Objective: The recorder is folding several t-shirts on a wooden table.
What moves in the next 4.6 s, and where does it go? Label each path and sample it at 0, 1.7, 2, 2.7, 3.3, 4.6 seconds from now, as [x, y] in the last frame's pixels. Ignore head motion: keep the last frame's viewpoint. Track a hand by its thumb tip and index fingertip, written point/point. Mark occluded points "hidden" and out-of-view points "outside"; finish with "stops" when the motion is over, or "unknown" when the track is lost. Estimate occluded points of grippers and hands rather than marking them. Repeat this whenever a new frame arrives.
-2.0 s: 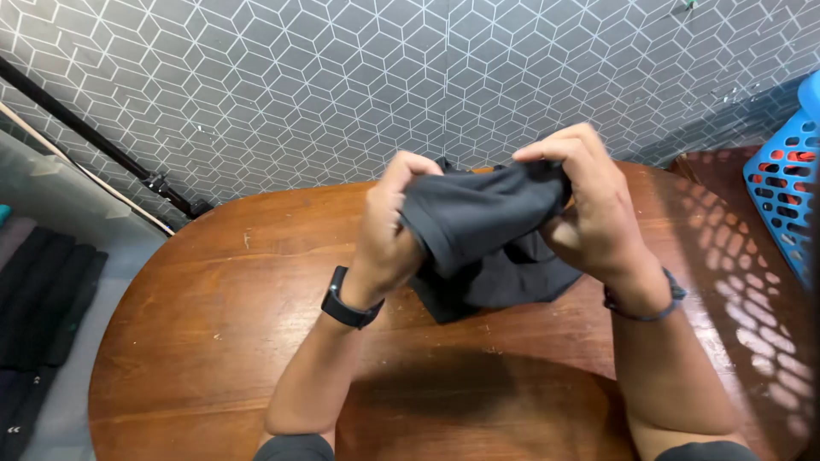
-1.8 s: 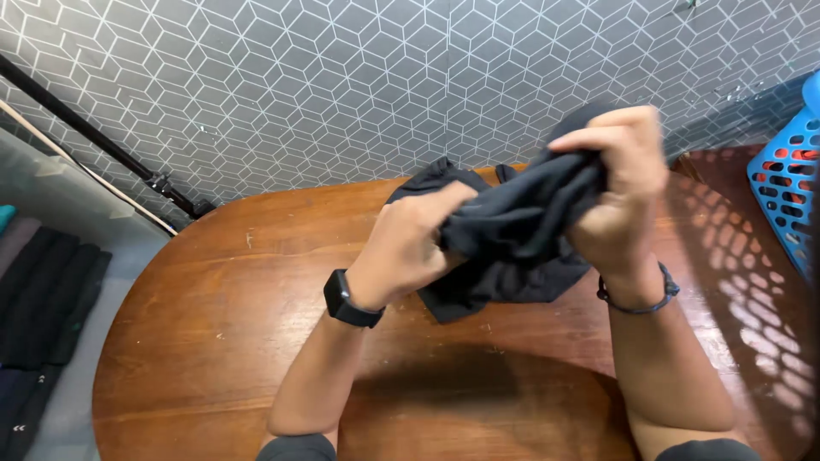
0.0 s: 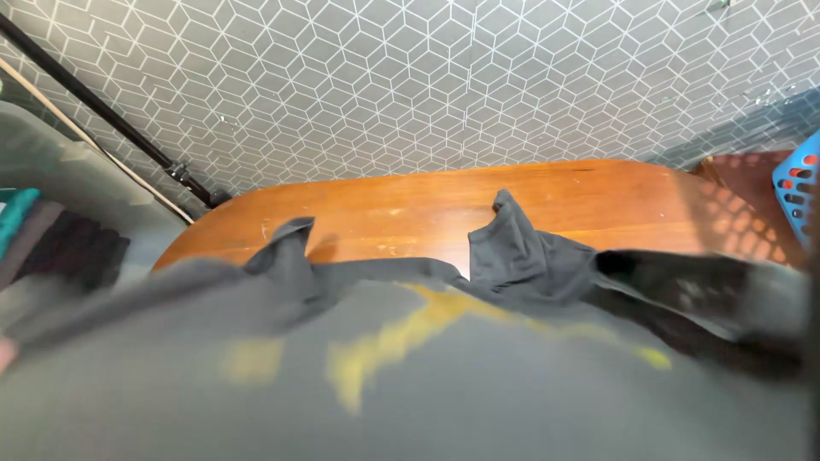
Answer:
black t-shirt with gold Jordan logo: [423, 352] hidden [466, 335] [464, 317] [458, 320] [462, 311]

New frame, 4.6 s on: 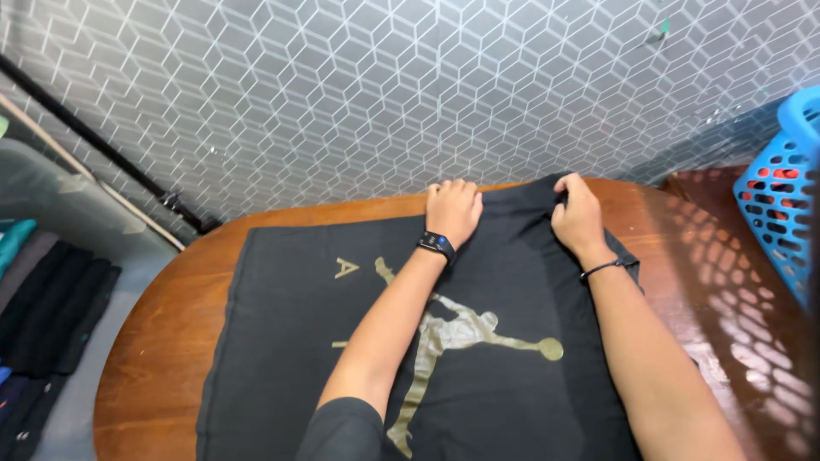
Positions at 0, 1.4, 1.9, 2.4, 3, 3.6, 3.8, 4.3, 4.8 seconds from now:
left hand: [480, 193]/[474, 192] [521, 200]/[511, 202] [522, 204]/[521, 190] [513, 214]/[518, 199] [496, 190]/[512, 166] [471, 196]/[477, 179] [443, 225]/[437, 198] [298, 244]/[277, 226] [295, 242]/[273, 223]
right hand: [560, 201]/[560, 190] [557, 198]/[544, 187] [562, 200]/[549, 185] [576, 200]/[565, 185] [583, 187]/[580, 180] [551, 197]/[556, 180] [550, 201]/[552, 180] [544, 199]/[553, 195] [552, 208]/[562, 187]

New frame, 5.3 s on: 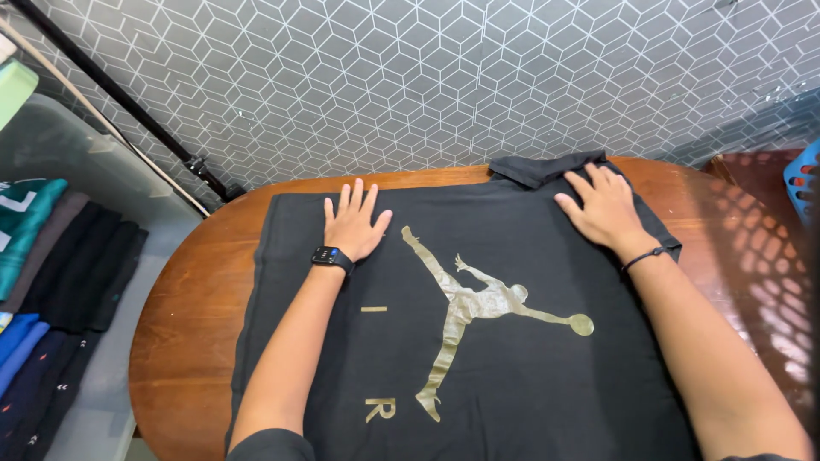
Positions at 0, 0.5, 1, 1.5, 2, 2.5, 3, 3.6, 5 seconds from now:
black t-shirt with gold Jordan logo: [464, 314] [469, 313] [469, 314] [469, 314] [469, 312] [473, 306] [475, 305] [476, 326] [497, 345]
left hand: [389, 216]/[374, 186] [333, 204]/[336, 187] [329, 203]/[342, 190] [308, 201]/[317, 194] [300, 198]/[301, 189] [294, 186]/[292, 182] [294, 181]/[293, 176] [275, 250]/[278, 244] [538, 266]/[547, 243]
right hand: [558, 200]/[567, 175] [590, 172]/[596, 147] [581, 162]/[581, 153] [583, 169]/[591, 151] [590, 155]/[595, 157] [572, 178]/[588, 159] [588, 167]/[599, 155] [672, 182]/[644, 188] [655, 338]/[656, 332]

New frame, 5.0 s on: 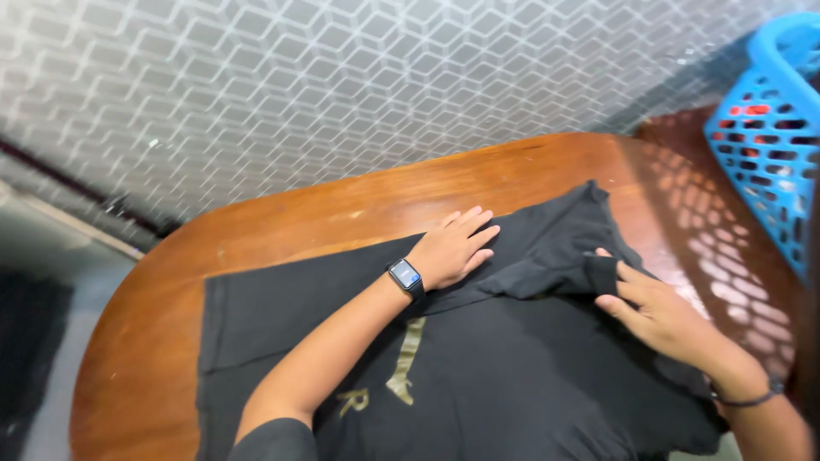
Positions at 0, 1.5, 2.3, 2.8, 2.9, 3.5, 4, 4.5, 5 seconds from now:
black t-shirt with gold Jordan logo: [461, 339] [447, 340] [444, 339] [446, 338] [447, 340] [443, 301] [436, 271] [434, 269] [431, 265]
left hand: [487, 255]/[493, 230] [495, 261]/[500, 220] [267, 277]/[257, 247] [230, 280]/[237, 261] [226, 286]/[228, 273] [214, 232]/[210, 230] [217, 210]/[204, 210] [397, 198]/[390, 190] [289, 227]/[273, 203]
right hand: [604, 304]/[605, 298] [516, 232]/[517, 191] [530, 233]/[540, 187] [582, 193]/[592, 173] [584, 197]/[591, 182] [571, 159]/[581, 149] [562, 131]/[572, 129] [404, 201]/[396, 173] [406, 206]/[401, 173]

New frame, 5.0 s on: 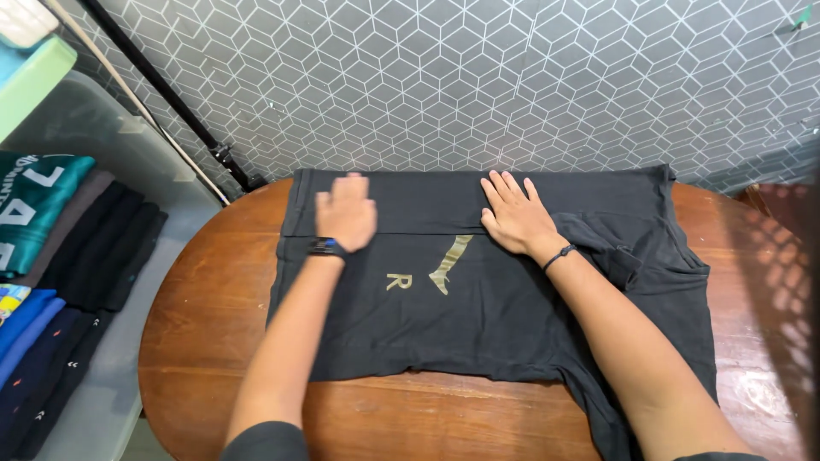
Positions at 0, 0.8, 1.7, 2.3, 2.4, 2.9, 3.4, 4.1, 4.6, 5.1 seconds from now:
black t-shirt with gold Jordan logo: [493, 275] [502, 278] [506, 287] [501, 289] [501, 288] [500, 291] [499, 289] [501, 287] [503, 297] [497, 293]
left hand: [370, 205]/[362, 179] [328, 201]/[319, 176] [580, 254]/[593, 206] [583, 252]/[582, 242] [584, 239]/[579, 233] [573, 204]/[571, 201] [569, 214]/[568, 205] [572, 217]/[572, 209] [572, 204]/[570, 185] [552, 203]/[568, 184]
right hand: [485, 213]/[487, 180] [578, 265]/[586, 230] [621, 283]/[648, 250] [655, 276]/[649, 229] [660, 272]/[661, 229] [670, 238]/[685, 218] [661, 247]/[652, 224] [645, 243]/[646, 238] [688, 206]/[673, 196] [645, 220]/[653, 188]

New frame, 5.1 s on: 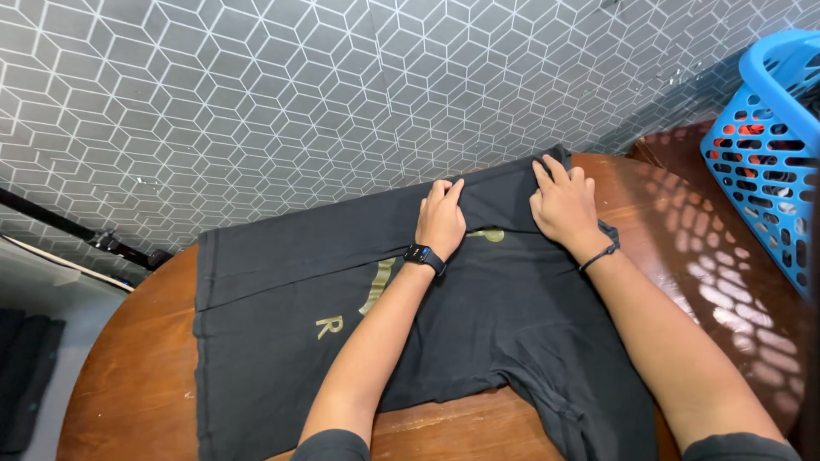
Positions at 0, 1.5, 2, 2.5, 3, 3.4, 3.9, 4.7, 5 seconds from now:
black t-shirt with gold Jordan logo: [433, 302] [431, 297] [431, 290] [419, 293] [419, 293] [415, 302] [420, 293] [401, 243] [401, 239]
left hand: [454, 204]/[462, 182] [336, 241]/[323, 215] [256, 269]/[234, 243] [283, 287]/[268, 260] [324, 371]/[311, 322] [301, 460]/[292, 428] [243, 457]/[250, 442] [207, 266]/[217, 253] [223, 241]/[216, 244]
right hand: [538, 195]/[535, 165] [504, 213]/[513, 172] [503, 211]/[510, 169] [501, 219]/[502, 180] [507, 282]/[499, 234] [613, 392]/[623, 356] [657, 375]/[653, 359] [566, 129]/[568, 135] [543, 116]/[543, 119]

